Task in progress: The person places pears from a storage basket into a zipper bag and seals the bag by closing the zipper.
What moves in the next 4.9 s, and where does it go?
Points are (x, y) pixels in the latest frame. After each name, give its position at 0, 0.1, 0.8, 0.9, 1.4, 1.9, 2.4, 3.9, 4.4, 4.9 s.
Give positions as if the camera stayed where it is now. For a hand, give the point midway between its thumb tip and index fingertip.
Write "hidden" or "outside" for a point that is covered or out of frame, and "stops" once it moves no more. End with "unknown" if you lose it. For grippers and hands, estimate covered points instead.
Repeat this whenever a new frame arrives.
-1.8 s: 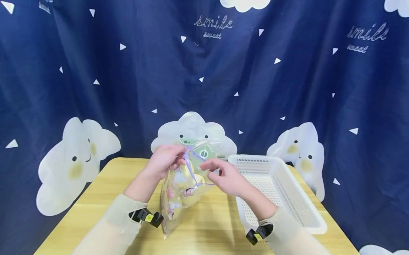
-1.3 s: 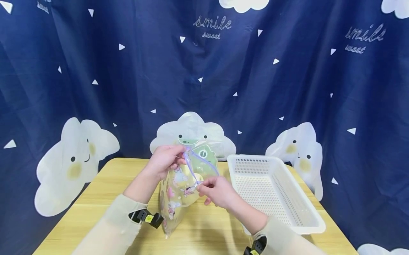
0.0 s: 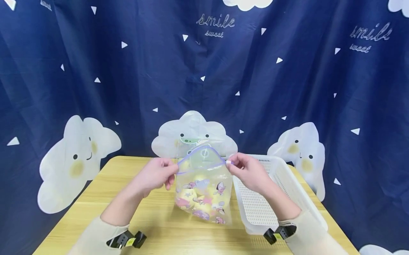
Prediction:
left hand: (174, 173) (175, 177) (183, 165) (182, 163) (169, 166) (170, 166) (167, 164) (233, 164) (235, 168) (224, 168)
right hand: (227, 165) (229, 170) (231, 172) (232, 172) (241, 169) (233, 172) (243, 171) (239, 170) stops

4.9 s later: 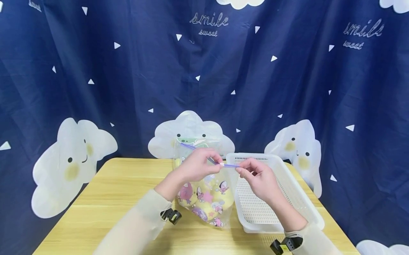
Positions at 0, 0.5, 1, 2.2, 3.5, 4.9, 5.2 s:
left hand: (220, 167) (206, 168) (201, 169) (202, 172) (202, 177) (163, 173) (163, 168)

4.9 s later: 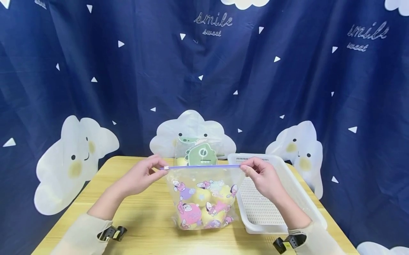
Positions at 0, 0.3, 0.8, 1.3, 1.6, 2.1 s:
right hand: (240, 169) (243, 167) (238, 171) (232, 183) (233, 179) unknown

